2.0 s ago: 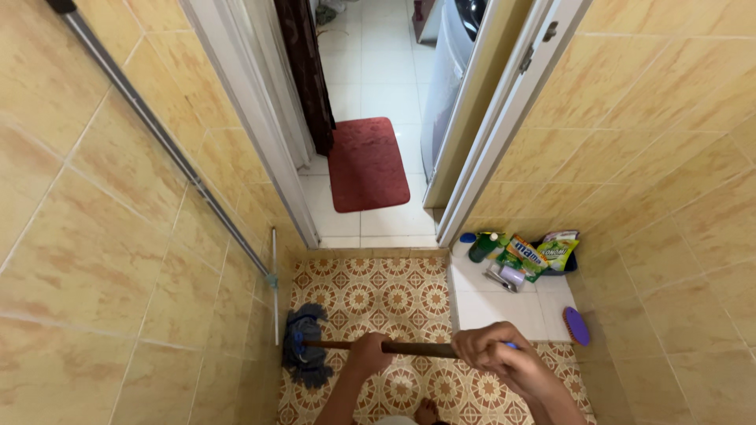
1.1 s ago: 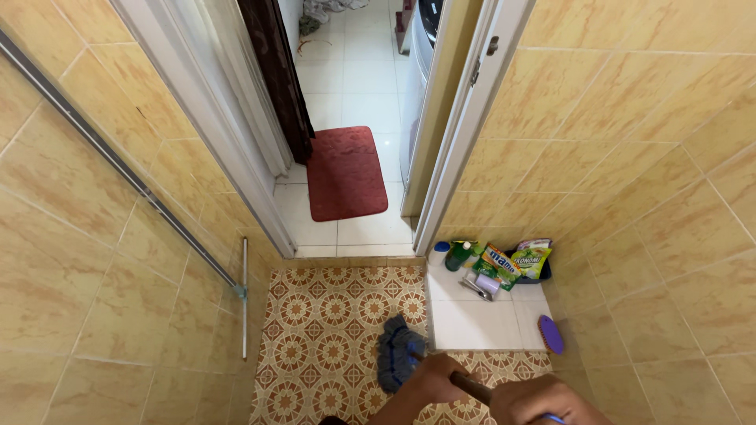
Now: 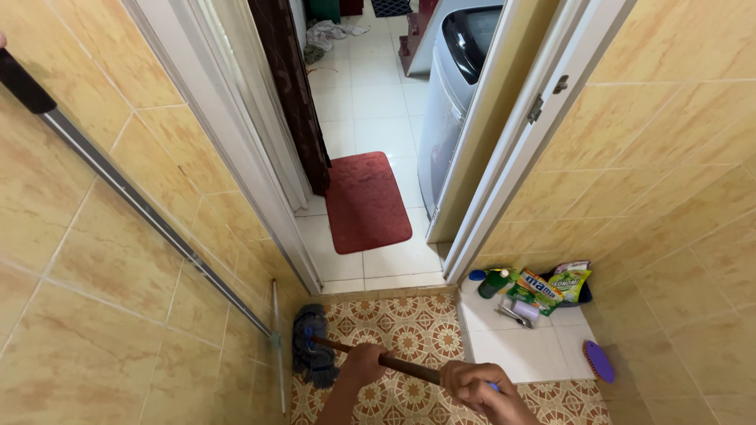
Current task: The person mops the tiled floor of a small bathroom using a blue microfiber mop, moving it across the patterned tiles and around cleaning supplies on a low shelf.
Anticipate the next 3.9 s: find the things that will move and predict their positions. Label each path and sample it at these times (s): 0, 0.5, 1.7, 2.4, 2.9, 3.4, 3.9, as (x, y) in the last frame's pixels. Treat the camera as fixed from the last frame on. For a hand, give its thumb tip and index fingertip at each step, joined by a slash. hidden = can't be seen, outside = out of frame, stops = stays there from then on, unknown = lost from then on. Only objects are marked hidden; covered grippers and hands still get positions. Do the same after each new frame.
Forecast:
blue mop with brown handle: (389, 361) (447, 359) (425, 354) (423, 350) (498, 382) (502, 391) (417, 375)
left hand: (394, 352)/(382, 368) (462, 351)/(443, 363) (433, 345)/(421, 358) (429, 340)/(420, 356) (517, 380)/(496, 389) (508, 382)/(490, 396) (422, 372)/(419, 380)
right hand: (469, 389)/(481, 400) outside outside/(548, 424) (505, 406)/(516, 408) outside outside (542, 394)/(545, 393)

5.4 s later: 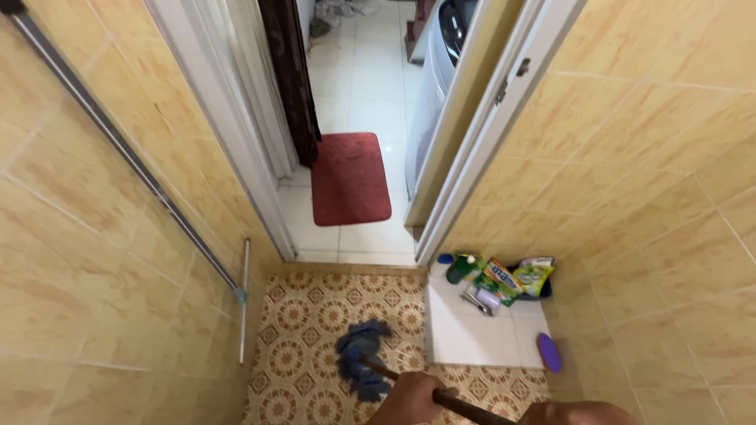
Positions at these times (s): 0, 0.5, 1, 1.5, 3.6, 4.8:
blue mop with brown handle: (441, 397) (331, 382) (397, 395) (444, 388) (373, 326) (348, 370)
left hand: (455, 393)/(439, 405) (350, 376)/(340, 390) (416, 391)/(414, 402) outside/(475, 424) (387, 326)/(365, 333) (375, 371)/(363, 379)

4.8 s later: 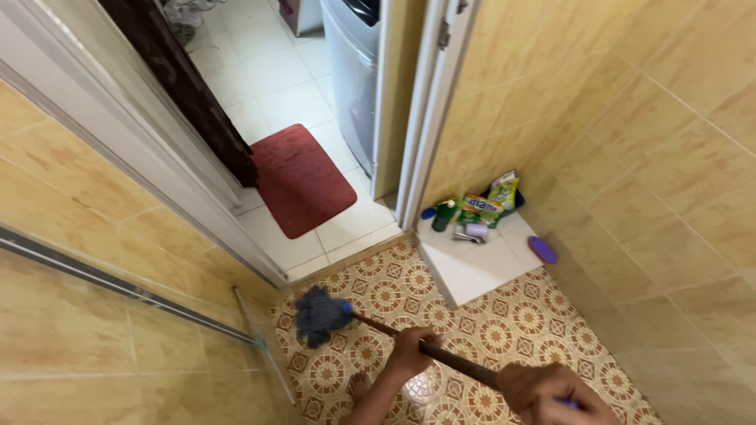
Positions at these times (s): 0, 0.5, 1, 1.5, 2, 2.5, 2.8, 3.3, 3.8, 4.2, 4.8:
blue mop with brown handle: (428, 348) (502, 403) (513, 413) (403, 384) (407, 362) (430, 371) (440, 379) (394, 376) (451, 358) (472, 349) (430, 331)
left hand: (441, 336)/(433, 348) (519, 394)/(492, 406) (509, 393)/(492, 410) (404, 372)/(402, 377) (413, 341)/(413, 339) (448, 344)/(443, 352) (447, 349)/(439, 369) (397, 361)/(395, 357) (454, 341)/(451, 347) (482, 338)/(468, 346) (432, 332)/(429, 330)
right hand: (533, 404)/(554, 412) outside outside (495, 381)/(509, 391) (472, 347)/(500, 369) (466, 414)/(495, 416) (565, 424)/(573, 399) (495, 360)/(509, 361) (513, 378)/(541, 393) (529, 401)/(558, 406) (552, 306)/(554, 306)

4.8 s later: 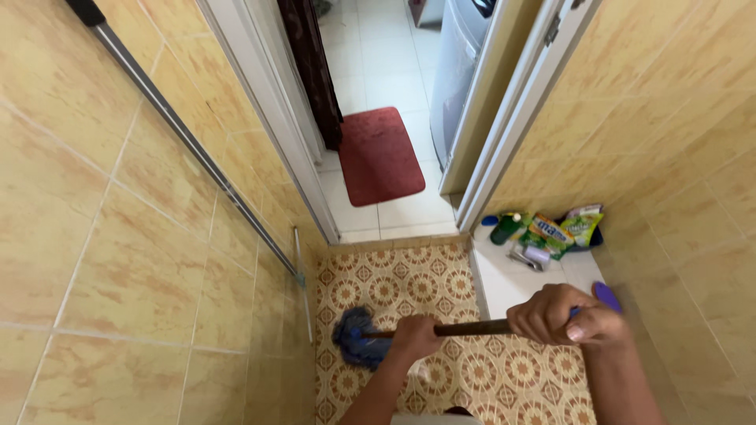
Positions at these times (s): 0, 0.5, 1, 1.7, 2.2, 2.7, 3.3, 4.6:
blue mop with brown handle: (443, 329) (437, 301) (537, 304) (523, 312) (426, 303) (490, 296) (528, 309) (495, 294)
left hand: (444, 337)/(442, 335) (437, 303)/(430, 316) (535, 309)/(526, 314) (510, 320)/(502, 328) (429, 315)/(421, 320) (491, 305)/(495, 305) (519, 323)/(512, 325) (493, 298)/(490, 305)
right hand: (575, 332)/(577, 337) (533, 272)/(555, 297) (594, 301)/(597, 310) (694, 317)/(687, 320) (522, 275)/(535, 296) (552, 270)/(569, 293) (645, 321)/(651, 323) (557, 288)/(566, 302)

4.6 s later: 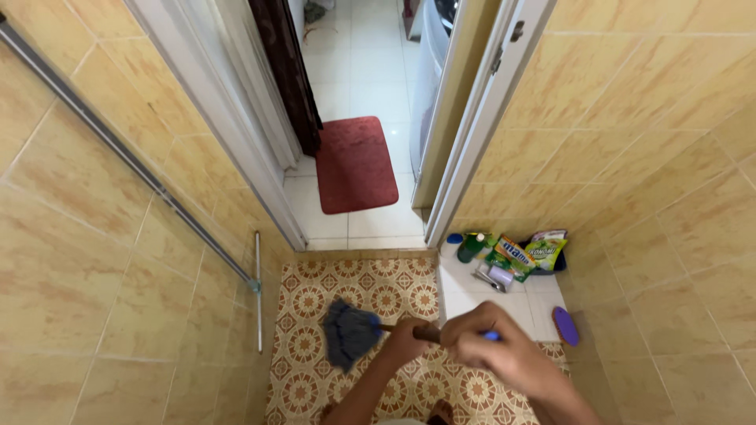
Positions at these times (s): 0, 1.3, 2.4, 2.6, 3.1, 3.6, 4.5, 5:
blue mop with brown handle: (422, 333) (378, 330) (436, 334) (408, 327) (365, 306) (421, 299) (393, 317) (369, 302)
left hand: (433, 331)/(431, 338) (386, 325)/(381, 333) (450, 332)/(435, 347) (418, 323)/(405, 340) (372, 300)/(365, 310) (437, 299)/(428, 308) (399, 311)/(387, 326) (375, 301)/(377, 301)
right hand: (458, 342)/(466, 358) (452, 337)/(474, 349) (529, 385)/(539, 377) (506, 363)/(515, 363) (424, 308)/(444, 320) (429, 340)/(446, 349) (479, 354)/(493, 368) (435, 285)/(450, 325)

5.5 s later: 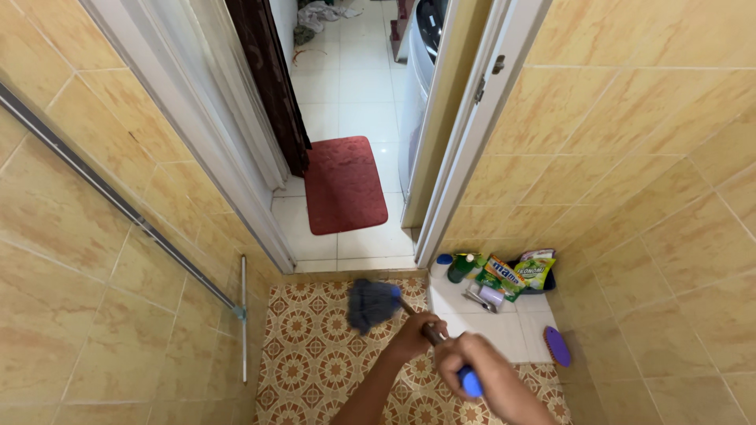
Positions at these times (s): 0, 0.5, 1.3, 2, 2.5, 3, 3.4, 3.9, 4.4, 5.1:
blue mop with brown handle: (430, 331) (434, 351) (353, 340) (426, 353) (418, 386) (326, 391) (343, 393) outside outside (328, 410)
left hand: (443, 326)/(441, 335) (452, 338)/(434, 349) (363, 330)/(351, 343) (464, 389)/(463, 379) (431, 386)/(424, 391) (348, 391)/(348, 389) (367, 388)/(364, 392) (476, 415)/outside outside (343, 393)/(338, 406)
right hand: (463, 330)/(472, 386) outside/(500, 413) (408, 371)/(430, 381) (463, 400)/(478, 414) outside (414, 415)/(423, 420) (432, 383)/(450, 419) outside outside outside

